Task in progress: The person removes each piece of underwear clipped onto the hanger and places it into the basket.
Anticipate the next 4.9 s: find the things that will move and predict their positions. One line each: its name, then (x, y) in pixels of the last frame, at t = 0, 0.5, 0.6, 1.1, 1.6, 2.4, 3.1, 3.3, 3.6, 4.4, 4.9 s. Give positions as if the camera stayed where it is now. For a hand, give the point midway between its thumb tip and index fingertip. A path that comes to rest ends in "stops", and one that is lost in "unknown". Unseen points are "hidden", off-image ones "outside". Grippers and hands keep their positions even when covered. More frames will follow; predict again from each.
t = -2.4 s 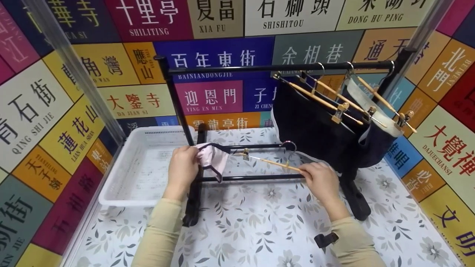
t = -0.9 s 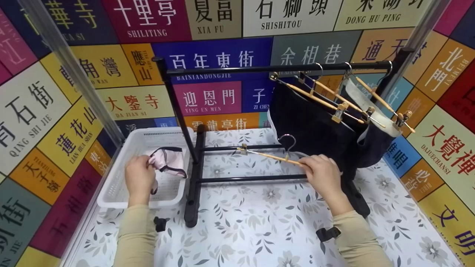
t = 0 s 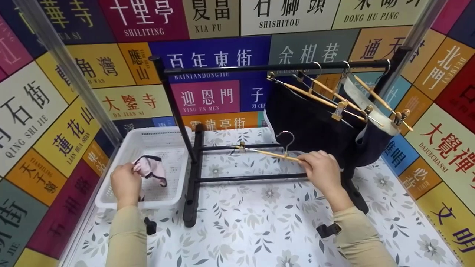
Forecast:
pink underwear with black trim: (151, 170) (157, 181) stops
wooden clip hanger: (285, 157) (285, 156) (285, 156) (284, 151) (285, 143) (283, 132) (284, 116) (285, 111) (283, 104) (279, 94) (271, 93)
left hand: (141, 168) (145, 168) (146, 169) (153, 173) (157, 175) (166, 177) (179, 179) (183, 178) (189, 179) (200, 180) (209, 182)
right hand: (302, 156) (302, 155) (302, 154) (302, 149) (303, 142) (301, 131) (302, 116) (303, 111) (302, 104) (298, 93) (290, 93)

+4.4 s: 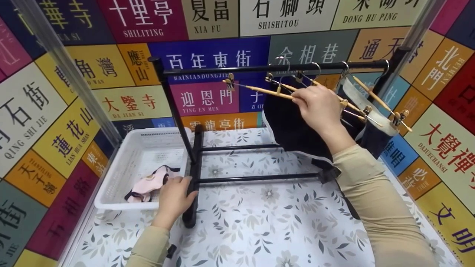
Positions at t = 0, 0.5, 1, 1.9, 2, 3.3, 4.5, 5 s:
wooden clip hanger: (278, 94) (270, 94) (264, 94) (262, 98) (262, 98) (268, 97) stops
wooden clip hanger: (295, 89) (295, 89) (295, 89) (295, 89) (295, 89) (295, 89) (295, 89) (310, 97)
black underwear with gray trim: (299, 129) (299, 129) (299, 129) (299, 129) (299, 129) (299, 129) (299, 129) (308, 131)
left hand: (199, 181) (209, 183) (219, 186) (237, 191) (238, 191) (254, 187) (259, 181) (262, 177)
right hand: (297, 94) (289, 94) (282, 94) (279, 99) (279, 100) (289, 101) (325, 97) (328, 101)

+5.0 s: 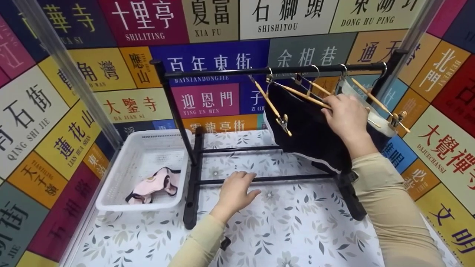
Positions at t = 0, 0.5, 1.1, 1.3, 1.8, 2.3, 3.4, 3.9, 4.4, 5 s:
wooden clip hanger: (309, 97) (309, 97) (310, 96) (312, 94) (316, 97) (318, 110) (305, 135) (295, 141) (289, 147) (286, 151)
black underwear with gray trim: (307, 129) (307, 128) (309, 128) (309, 125) (308, 128) (309, 137) (305, 162) (300, 165) (296, 168) (292, 172)
left hand: (262, 178) (263, 173) (263, 166) (263, 163) (264, 153) (263, 148) (253, 138) (248, 136) (249, 137) (247, 145)
right hand: (328, 102) (329, 102) (330, 101) (333, 99) (339, 104) (341, 116) (327, 139) (318, 144) (313, 148) (310, 150)

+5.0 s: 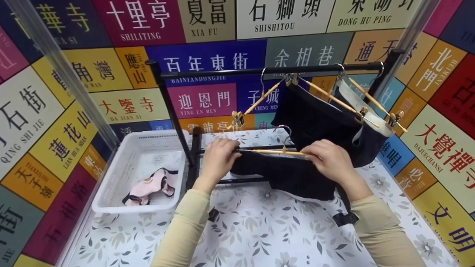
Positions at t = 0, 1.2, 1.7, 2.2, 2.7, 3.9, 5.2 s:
wooden clip hanger: (283, 152) (270, 162) (267, 167) (263, 173) (261, 176) (259, 176) (258, 177)
black underwear with gray trim: (288, 174) (280, 180) (275, 186) (272, 188) (269, 189) (265, 192) (264, 192)
left hand: (244, 145) (232, 160) (231, 166) (230, 172) (229, 175) (229, 173) (229, 170)
right hand: (308, 150) (294, 157) (289, 162) (286, 166) (284, 170) stops

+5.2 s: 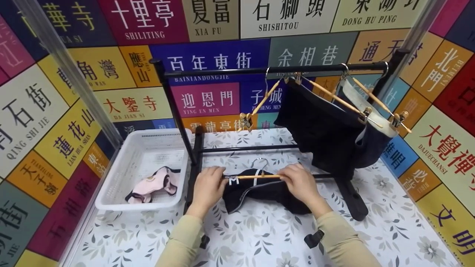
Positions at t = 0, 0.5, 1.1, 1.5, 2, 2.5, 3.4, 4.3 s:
left hand: (231, 169) (239, 169) (246, 174) (245, 175) (243, 176) stops

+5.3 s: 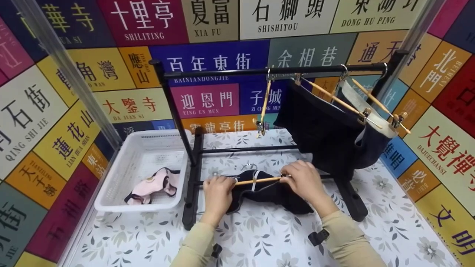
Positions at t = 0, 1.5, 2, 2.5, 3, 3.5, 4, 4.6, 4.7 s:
right hand: (285, 172) (284, 172) (282, 172) (276, 174) (273, 177) (274, 178) stops

